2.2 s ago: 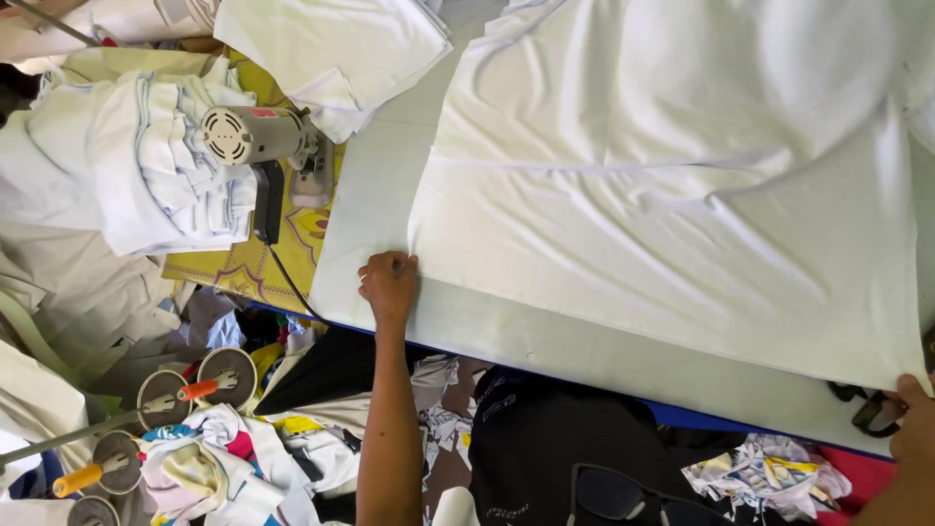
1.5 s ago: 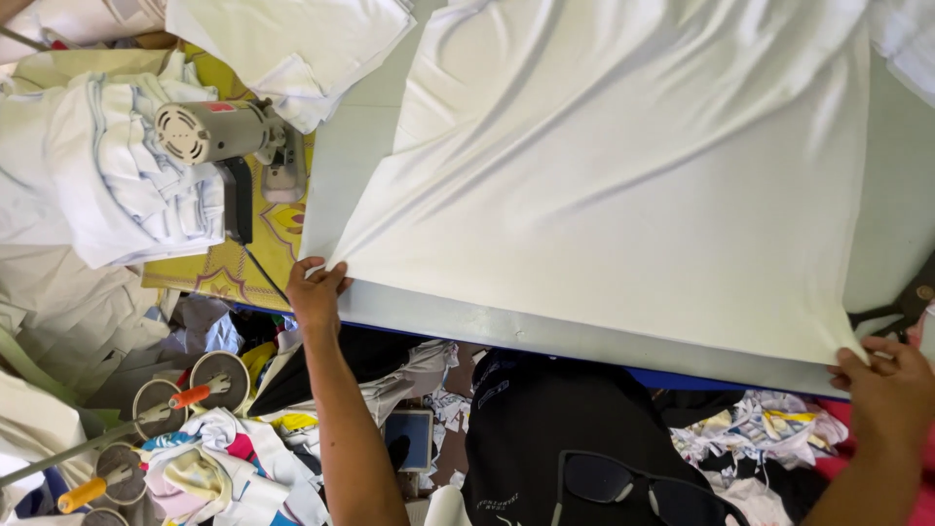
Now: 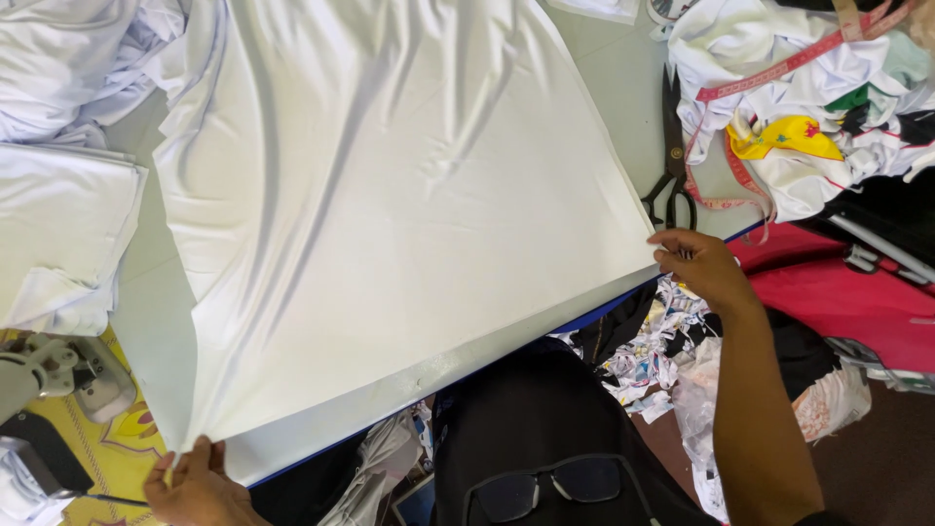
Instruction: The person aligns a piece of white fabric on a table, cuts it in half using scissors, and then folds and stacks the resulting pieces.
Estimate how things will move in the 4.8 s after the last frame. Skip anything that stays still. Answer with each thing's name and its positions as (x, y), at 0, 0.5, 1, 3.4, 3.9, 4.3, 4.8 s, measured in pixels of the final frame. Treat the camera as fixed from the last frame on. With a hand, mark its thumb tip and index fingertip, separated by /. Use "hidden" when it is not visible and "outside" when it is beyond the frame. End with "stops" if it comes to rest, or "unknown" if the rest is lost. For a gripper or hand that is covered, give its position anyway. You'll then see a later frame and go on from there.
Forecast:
white fabric piece: (402, 205) (372, 197) (311, 198) hidden hidden (444, 159) (395, 195)
left hand: (200, 436)/(166, 456) (305, 318)/(254, 317) (373, 313)/(334, 305) unknown
right hand: (657, 257)/(648, 244) (532, 263)/(516, 271) (366, 308)/(379, 317) unknown

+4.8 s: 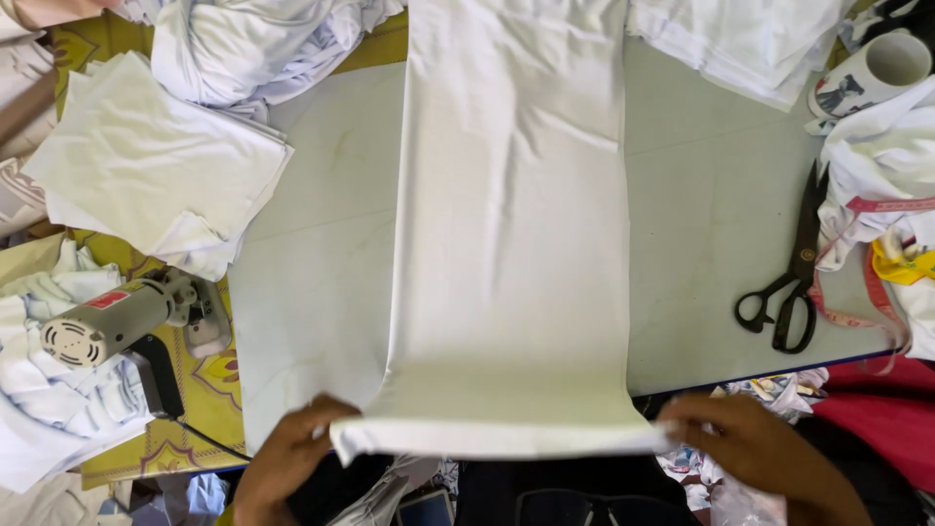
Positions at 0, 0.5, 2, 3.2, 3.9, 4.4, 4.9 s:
white fabric piece: (511, 234) (510, 174) (444, 256) (451, 252) (464, 253) (461, 255) (448, 261)
left hand: (345, 428)/(364, 414) (397, 213)/(398, 216) (379, 335)/(340, 307) (375, 344)/(338, 317) (374, 183)/(371, 177) (366, 180)/(362, 172) (419, 315)/(386, 281)
right hand: (670, 425)/(669, 432) (621, 199)/(618, 193) (621, 274)/(623, 244) (470, 345)/(479, 345) (453, 348)/(454, 339) (459, 344)/(455, 335) (498, 286)/(497, 268)

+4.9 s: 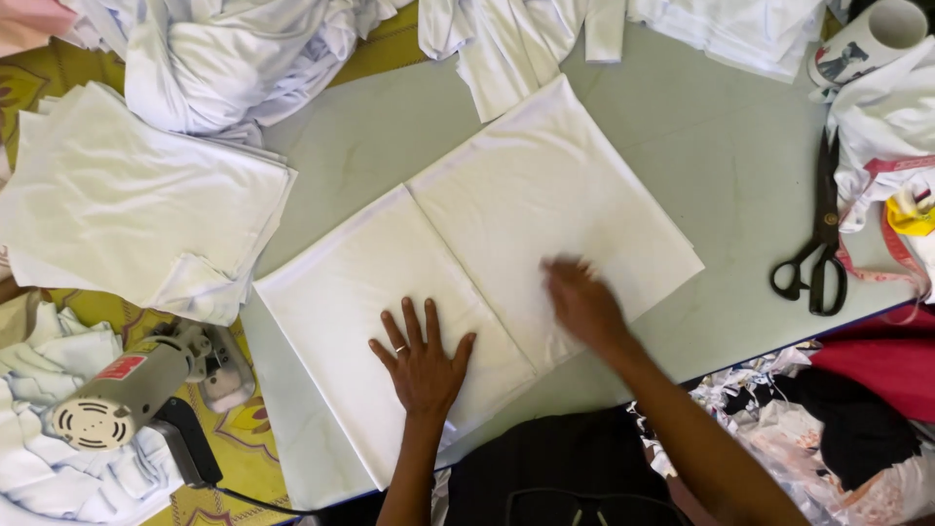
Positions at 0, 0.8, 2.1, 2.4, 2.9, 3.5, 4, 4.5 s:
white fabric piece: (482, 270) (529, 275) (537, 261) (536, 265) (539, 263) (526, 277) stops
black tailor scissors: (823, 234) (823, 234) (823, 234) (823, 234) (823, 234) (823, 234) (815, 240) (778, 339)
left hand: (472, 332)/(428, 300) (520, 331)/(481, 288) (471, 197)/(462, 184) (464, 181)/(461, 171) (473, 177)/(474, 171) (377, 340)/(353, 324) (388, 434)/(349, 420) (382, 429)/(352, 418)
right hand: (548, 290)/(543, 271) (640, 202)/(658, 176) (540, 364)/(550, 361) (543, 362)/(547, 347) (555, 364)/(544, 347) (676, 321)/(678, 307) (783, 297)/(793, 296) (771, 395)/(786, 374)

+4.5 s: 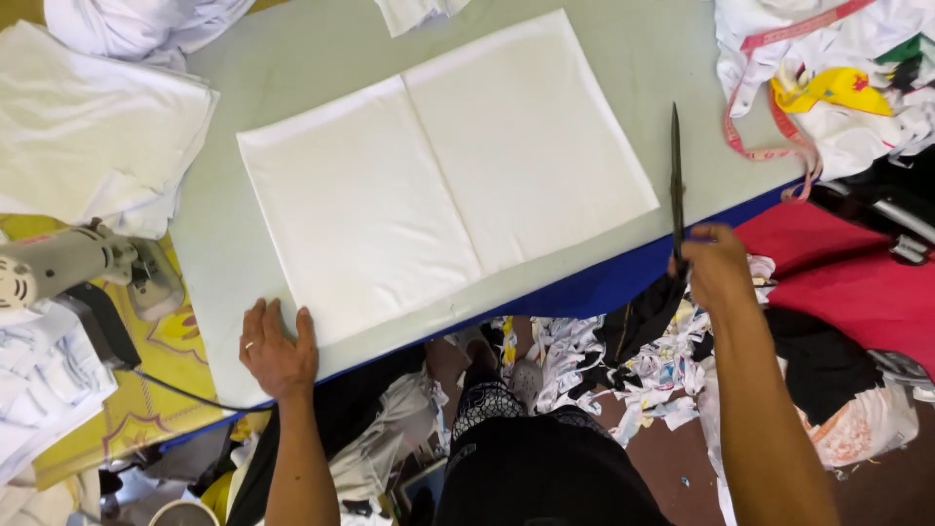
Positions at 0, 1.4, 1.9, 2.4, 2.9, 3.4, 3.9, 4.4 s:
black tailor scissors: (678, 205) (500, 308) (489, 286) (484, 264) (472, 232) (453, 193) (439, 162) (426, 142)
left hand: (303, 310)/(275, 301) (302, 308)/(276, 301) (303, 308)/(277, 301) (304, 307)/(278, 300) (303, 303)/(275, 295) (283, 263)/(262, 255) (283, 211)/(271, 197) (281, 208)/(269, 197)
right hand: (669, 251)/(684, 232) (495, 352)/(517, 368) (480, 326)/(505, 343) (475, 290)/(503, 311) (466, 271)/(494, 293) (446, 230)/(477, 261) (431, 207)/(465, 234) (419, 184)/(449, 207)

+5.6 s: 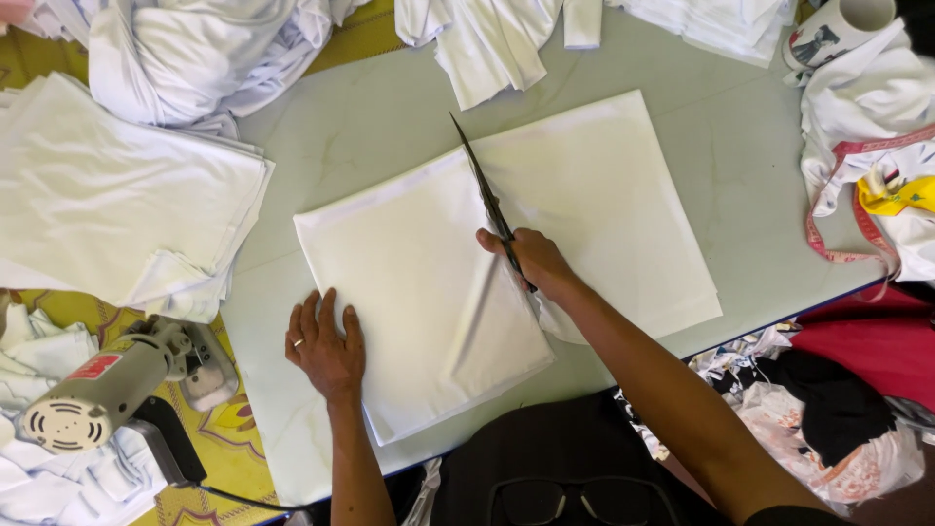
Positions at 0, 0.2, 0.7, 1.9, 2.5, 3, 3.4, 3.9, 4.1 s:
white fabric piece: (508, 260) (508, 260) (508, 260) (580, 227) (606, 229) (577, 223) (580, 224) (632, 270) (731, 361)
black tailor scissors: (492, 205) (493, 211) (489, 207) (827, 243) stops
left hand: (345, 309)/(331, 292) (346, 310)/(331, 293) (352, 312)/(330, 295) (566, 359)/(551, 353) (536, 316)/(552, 305) (552, 349)/(560, 343) (550, 356)/(546, 344) (585, 376)/(569, 363) (610, 481)/(597, 455)
right hand: (476, 241)/(508, 265) (479, 245)/(511, 267) (473, 234)/(503, 255) (718, 306)/(729, 304) (772, 184)/(787, 171) (711, 276)/(714, 268) (715, 282)/(723, 275) (809, 301)/(814, 270) (917, 329)/(913, 298)

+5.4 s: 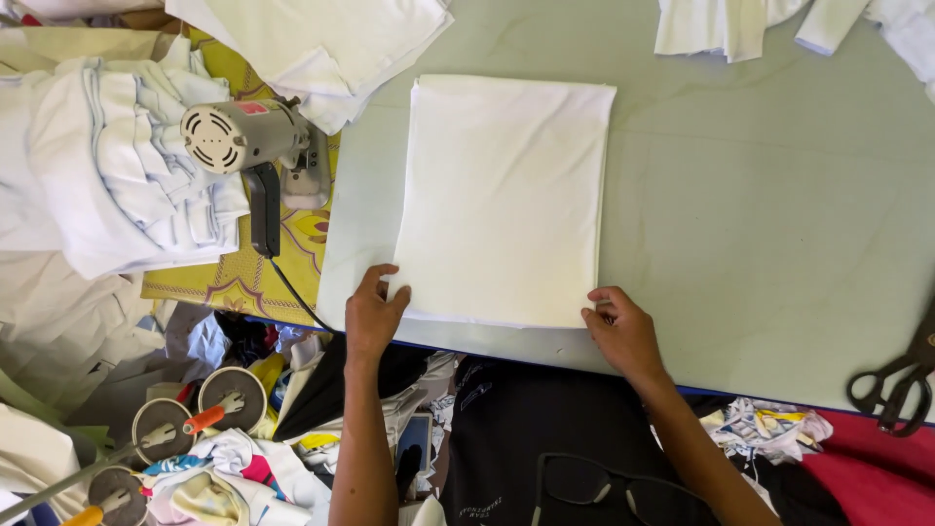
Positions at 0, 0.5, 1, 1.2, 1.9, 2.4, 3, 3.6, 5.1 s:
white fabric piece: (504, 202) (514, 203) (591, 298) (579, 271) (585, 302) outside (558, 14) (558, 14) (563, 35)
long crumpled white fabric: (716, 26) (716, 26) (716, 26) (716, 26) (716, 26) outside outside (829, 165) (780, 162)
left hand: (405, 290)/(395, 274) (418, 285)/(407, 274) (425, 337)/(427, 320) (428, 291)/(432, 275) (422, 270)/(418, 253) outside (478, 280)/(484, 268) (489, 264)/(492, 254) outside
right hand: (588, 308)/(593, 300) (582, 292)/(598, 291) (735, 261)/(755, 228) (714, 238)/(734, 211) (777, 289)/(804, 263) outside (735, 37)/(765, 24) (928, 351)/outside (770, 322)/(812, 315)

